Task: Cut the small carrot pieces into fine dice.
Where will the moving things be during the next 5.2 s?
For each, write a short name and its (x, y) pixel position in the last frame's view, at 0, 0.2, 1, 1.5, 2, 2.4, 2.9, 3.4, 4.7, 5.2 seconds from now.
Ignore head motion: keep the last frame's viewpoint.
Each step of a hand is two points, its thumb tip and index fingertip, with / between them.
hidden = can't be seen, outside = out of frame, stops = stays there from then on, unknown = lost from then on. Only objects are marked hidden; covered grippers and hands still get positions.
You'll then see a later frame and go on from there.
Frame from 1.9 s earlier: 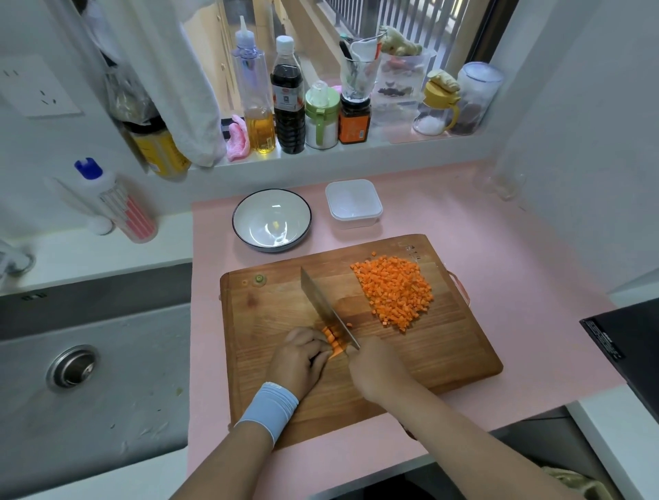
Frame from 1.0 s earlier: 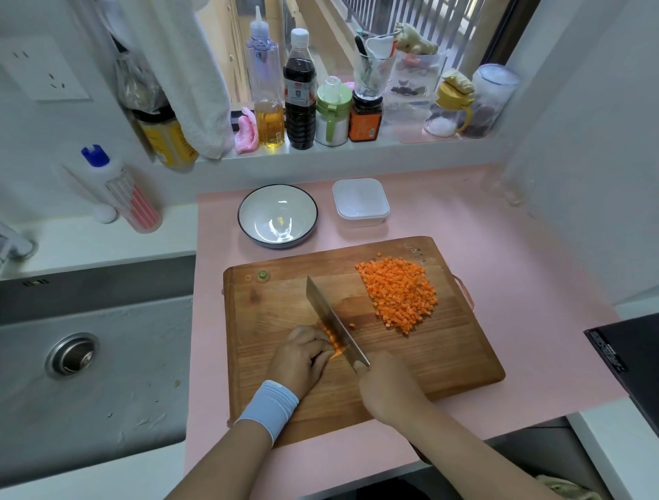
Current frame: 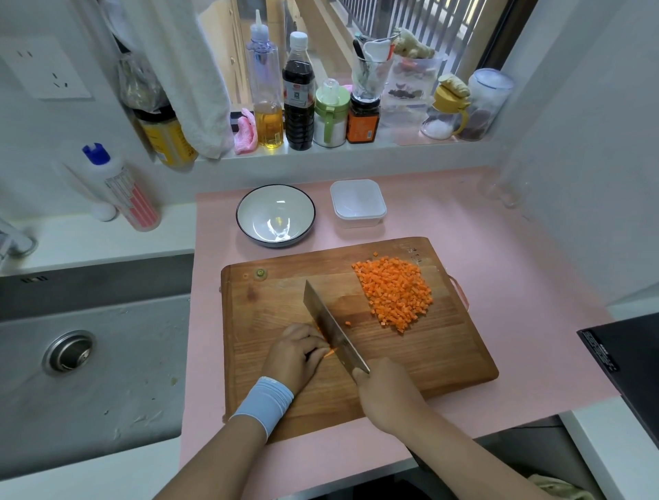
cleaver with dark handle: (343, 336) (334, 328) (329, 326) (334, 340) (319, 325) (324, 323) (329, 340) (320, 329) (355, 339) (352, 333)
small carrot pieces: (328, 349) (328, 350) (323, 343) (326, 347) (321, 345) (321, 345) (322, 346) (324, 341) (354, 313) (331, 315)
left hand: (329, 347)/(328, 349) (329, 346)/(328, 349) (317, 348)/(321, 347) (316, 347)/(321, 348) (311, 342)/(314, 339) (310, 348)/(314, 344) (310, 347)/(313, 345) (311, 346)/(314, 343) (331, 313)/(359, 308) (305, 316)/(331, 317)
right hand: (356, 367)/(359, 391) (348, 358)/(353, 376) (343, 351)/(345, 369) (351, 368)/(354, 389) (339, 355)/(340, 368) (339, 348)/(345, 370) (347, 366)/(350, 385) (337, 357)/(340, 368) (416, 363)/(389, 349) (402, 329)/(378, 325)

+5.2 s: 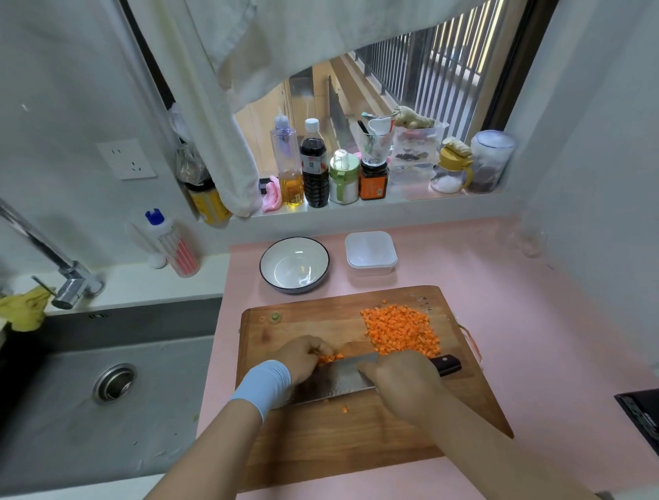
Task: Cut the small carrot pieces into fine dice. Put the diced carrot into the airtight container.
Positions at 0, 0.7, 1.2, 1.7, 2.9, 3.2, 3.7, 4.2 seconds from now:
cleaver with dark handle: (348, 377) (361, 360) (335, 389) (421, 314) (329, 360) (317, 376) stops
pile of diced carrot: (401, 330) (401, 330) (401, 330) (394, 342) stops
left hand: (308, 358)/(331, 360) (339, 376)/(342, 375) (277, 344)/(287, 337) (347, 320)/(353, 302) (287, 342)/(295, 342) (284, 362)/(291, 358) (325, 284)/(332, 279) (360, 259)/(361, 243)
right hand: (397, 376)/(375, 371) (368, 371)/(373, 381) (345, 401)/(345, 415) (435, 329)/(441, 351) (336, 375)/(337, 362) (330, 397)/(317, 362) (350, 295)/(346, 276) (380, 274)/(372, 247)

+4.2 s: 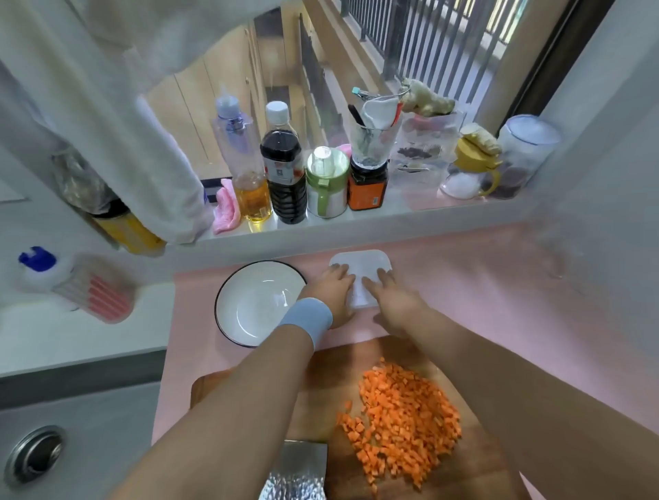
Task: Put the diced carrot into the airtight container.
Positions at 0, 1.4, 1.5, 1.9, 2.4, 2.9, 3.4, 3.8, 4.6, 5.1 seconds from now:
clear plastic container: (361, 283) (363, 294) (362, 293) (362, 293) (365, 285) (349, 283) (341, 286) (343, 283) (347, 289) (348, 280)
translucent white container lid: (361, 275) (363, 285) (363, 285) (363, 285) (365, 279) (360, 276) (349, 279) (352, 272) (356, 272) (386, 270)
left hand: (351, 298)/(352, 272) (339, 323)/(343, 305) (339, 313)/(342, 298) (347, 315)/(344, 303) (355, 302)/(345, 277) (358, 265)/(345, 251) (343, 262)/(326, 251) (344, 283)/(328, 253) (360, 283)/(333, 254) (340, 277)/(331, 253)
right hand: (377, 315)/(366, 276) (351, 313)/(370, 300) (351, 313)/(368, 298) (354, 320)/(368, 300) (401, 310)/(388, 278) (373, 284)/(365, 280) (360, 304)/(350, 288) (365, 288)/(354, 283) (378, 273)/(372, 276) (399, 273)/(395, 267)

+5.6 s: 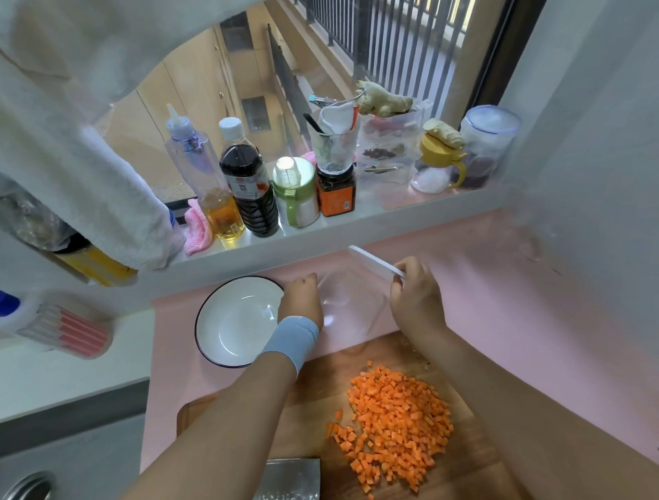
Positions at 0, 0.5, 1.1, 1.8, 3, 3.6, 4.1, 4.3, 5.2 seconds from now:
cleaver with dark handle: (292, 481) (292, 481) (292, 481) outside (473, 411) (428, 383) (391, 326) (388, 323) (413, 330)
clear plastic container: (346, 301) (338, 300) (339, 309) (334, 310) stops
translucent white container lid: (378, 262) (394, 278) (394, 289) (396, 294) stops
pile of diced carrot: (395, 425) (395, 425) (395, 425) (395, 425) (385, 415) (398, 388) (372, 321) (366, 308) (387, 452)
left hand: (305, 303)/(314, 280) (358, 318)/(365, 300) (348, 339)/(353, 318) (296, 492)/(288, 495) (456, 433)/(434, 373) (433, 389)/(416, 341) (389, 321)/(378, 292) (379, 309)/(375, 294) (343, 350)/(350, 339)
right hand: (402, 280)/(395, 274) (426, 285)/(426, 260) (382, 322)/(372, 298) outside (498, 464)/(511, 469) (447, 434)/(440, 404) (396, 354)/(401, 365) (391, 348)/(400, 360) (432, 368)/(439, 372)

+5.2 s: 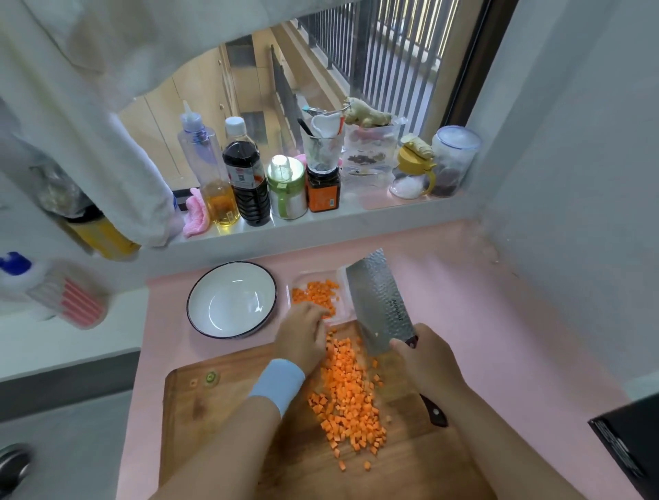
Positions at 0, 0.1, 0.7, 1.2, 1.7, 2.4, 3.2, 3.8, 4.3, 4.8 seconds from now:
cleaver with dark handle: (383, 309) (398, 326) (417, 391) (398, 408) (383, 340) (361, 308) (411, 379) (394, 404) (376, 414) (373, 340)
pile of diced carrot: (348, 397) (348, 397) (355, 389) (351, 386) (350, 325) (331, 302) (342, 398) (349, 389) (345, 399) (345, 324)
left hand: (320, 322)/(328, 314) (357, 367)/(357, 348) (387, 412)/(372, 359) (396, 397)/(382, 352) (377, 319)/(374, 294) (324, 290)/(331, 282) (375, 472)/(367, 387) (365, 407)/(340, 360) (370, 397)/(351, 350) (359, 319)/(352, 289)
right hand: (395, 337)/(401, 340) (411, 355)/(418, 358) (424, 424)/(430, 426) (402, 438)/(400, 443) (386, 367)/(387, 362) (367, 329)/(377, 340) (420, 415)/(423, 409) (401, 447)/(410, 453) (380, 451)/(381, 454) (378, 368)/(385, 386)

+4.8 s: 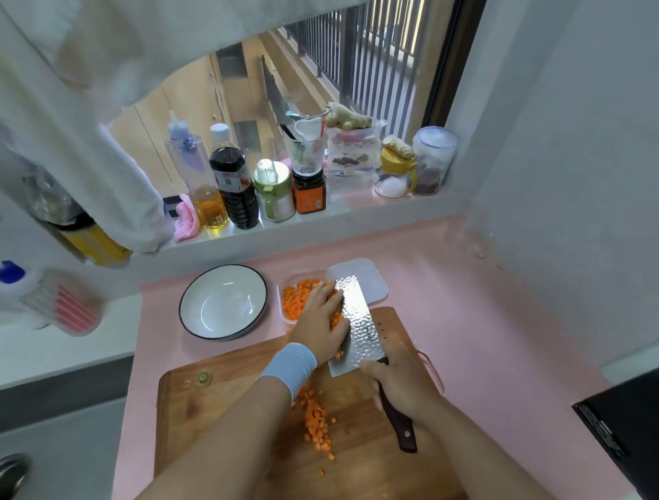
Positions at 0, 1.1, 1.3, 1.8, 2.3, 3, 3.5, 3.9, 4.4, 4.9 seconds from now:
cleaver with dark handle: (358, 334) (339, 311) (340, 309) (374, 348) (390, 377) (371, 388) (355, 404) (349, 329) (342, 313) (350, 301)
pile of diced carrot: (332, 320) (314, 299) (308, 293) stops
left hand: (346, 315)/(339, 287) (327, 292)/(328, 280) (305, 280)/(308, 272) (318, 361)/(315, 333) (333, 381)/(328, 346) (342, 386)/(320, 340) (338, 362)/(330, 331) (330, 291)/(329, 268) (307, 294)/(311, 281) (305, 294)/(308, 281)
right hand: (364, 361)/(371, 378) (344, 330)/(348, 334) (347, 329)/(355, 333) (389, 377)/(392, 368) (402, 410)/(403, 409) (389, 418)/(391, 414) (370, 428)/(362, 418) (361, 355)/(367, 359) (359, 335)/(368, 337) (369, 323)/(375, 324)

